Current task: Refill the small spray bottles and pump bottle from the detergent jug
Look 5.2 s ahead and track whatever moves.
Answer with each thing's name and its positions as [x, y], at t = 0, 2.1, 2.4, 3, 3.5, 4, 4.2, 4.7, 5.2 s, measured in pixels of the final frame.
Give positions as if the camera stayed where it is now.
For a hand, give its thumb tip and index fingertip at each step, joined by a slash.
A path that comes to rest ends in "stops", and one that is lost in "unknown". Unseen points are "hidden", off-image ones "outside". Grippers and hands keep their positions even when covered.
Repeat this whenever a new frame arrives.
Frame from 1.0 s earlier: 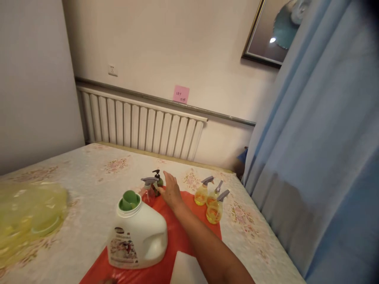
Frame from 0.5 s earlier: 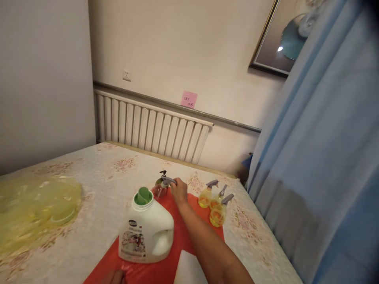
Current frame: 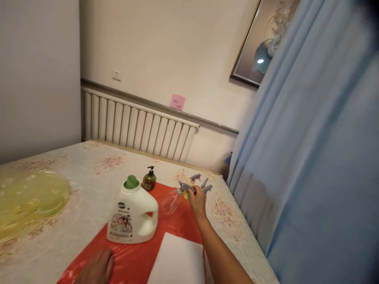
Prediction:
clear pink spray bottle: [171, 203] [147, 281] [146, 283] outside [147, 281] outside outside [148, 280] [143, 273]
gray and green spray head with tube: [185, 189] [185, 267] [183, 269] [183, 269] [185, 267] [183, 270] [184, 268] [186, 265] [172, 250]
right hand: [190, 189]/[188, 189] [184, 273]/[183, 265] [181, 273]/[181, 268] [182, 274]/[181, 270] [185, 275]/[183, 270] [182, 276]/[181, 272] [182, 275]/[181, 271] [184, 271]/[182, 266] [173, 256]/[170, 257]

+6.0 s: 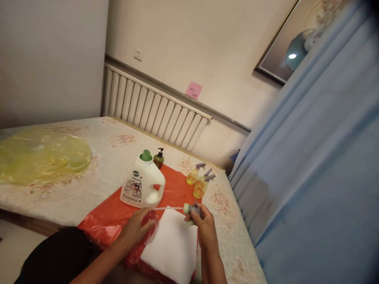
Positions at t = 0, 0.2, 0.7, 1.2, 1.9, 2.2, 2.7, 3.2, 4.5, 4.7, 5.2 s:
white detergent jug: [142, 184] [142, 184] [142, 184] [142, 184] [142, 184] [142, 184] [142, 184] [142, 184] [182, 184] [188, 200] [185, 219]
clear pink spray bottle: [148, 225] [149, 224] [150, 216] [151, 215] [151, 217] [158, 214] [158, 213] [159, 212] [159, 209] [157, 205] [158, 204]
gray and green spray head with tube: [192, 210] [200, 212] [191, 210] [189, 208] [187, 205] stops
left hand: [154, 219]/[155, 211] [154, 218]/[156, 211] [154, 209]/[155, 203] [156, 211]/[157, 205] [152, 222]/[149, 204] [159, 213]/[160, 201] [158, 215]/[157, 199] [155, 221]/[157, 200] [154, 216]/[156, 196] [155, 212]/[155, 193] [155, 212]/[158, 193]
right hand: [191, 209]/[190, 208] [200, 210]/[200, 212] [192, 203]/[191, 208] unknown

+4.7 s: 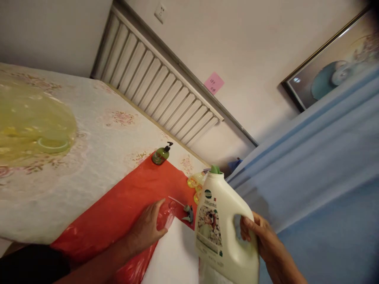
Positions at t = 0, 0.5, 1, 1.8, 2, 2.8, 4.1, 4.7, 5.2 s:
white detergent jug: [224, 229] [222, 257] [220, 255] [220, 254] [221, 254] [224, 251] stops
right hand: [243, 217]/[246, 229] [245, 241]/[238, 249] [238, 246]/[235, 254] [232, 240]/[234, 248] [232, 239]/[234, 246] [231, 233]/[234, 243] [232, 232]/[233, 240] stops

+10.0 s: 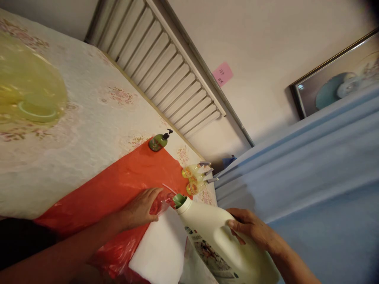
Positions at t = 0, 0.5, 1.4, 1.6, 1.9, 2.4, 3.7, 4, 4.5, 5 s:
white detergent jug: [220, 239] [220, 239] [219, 239] [219, 238] [219, 238] [219, 238] [212, 243] [208, 229] [186, 169] [156, 162]
right hand: [225, 223]/[225, 230] [225, 222]/[225, 229] [225, 221]/[225, 227] [225, 220]/[225, 227] [225, 221]/[225, 228] [224, 221]/[225, 227] [223, 230]/[223, 236] [225, 227]/[225, 226] [202, 177]/[202, 171] [175, 171]/[176, 165]

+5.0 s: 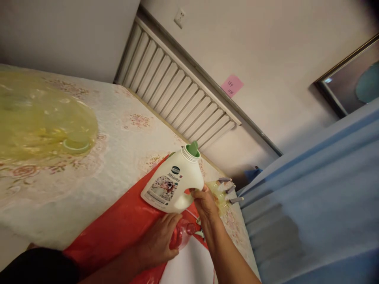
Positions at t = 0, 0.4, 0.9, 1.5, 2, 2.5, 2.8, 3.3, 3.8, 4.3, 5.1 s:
white detergent jug: [173, 183] [164, 187] stops
gray and green spray head with tube: [200, 227] [200, 227] [200, 227] [205, 223] [221, 247] [245, 265] [248, 263] [229, 240] [199, 224] [196, 224] [194, 225]
right hand: [193, 194]/[194, 187] [183, 200]/[182, 189] [203, 217]/[204, 212] [203, 219]/[203, 217] [217, 231]/[221, 230] [233, 252]/[237, 244] [236, 253]/[243, 246] [223, 242]/[222, 233] [201, 229]/[202, 228] [197, 230]/[199, 228] [196, 230]/[194, 229]

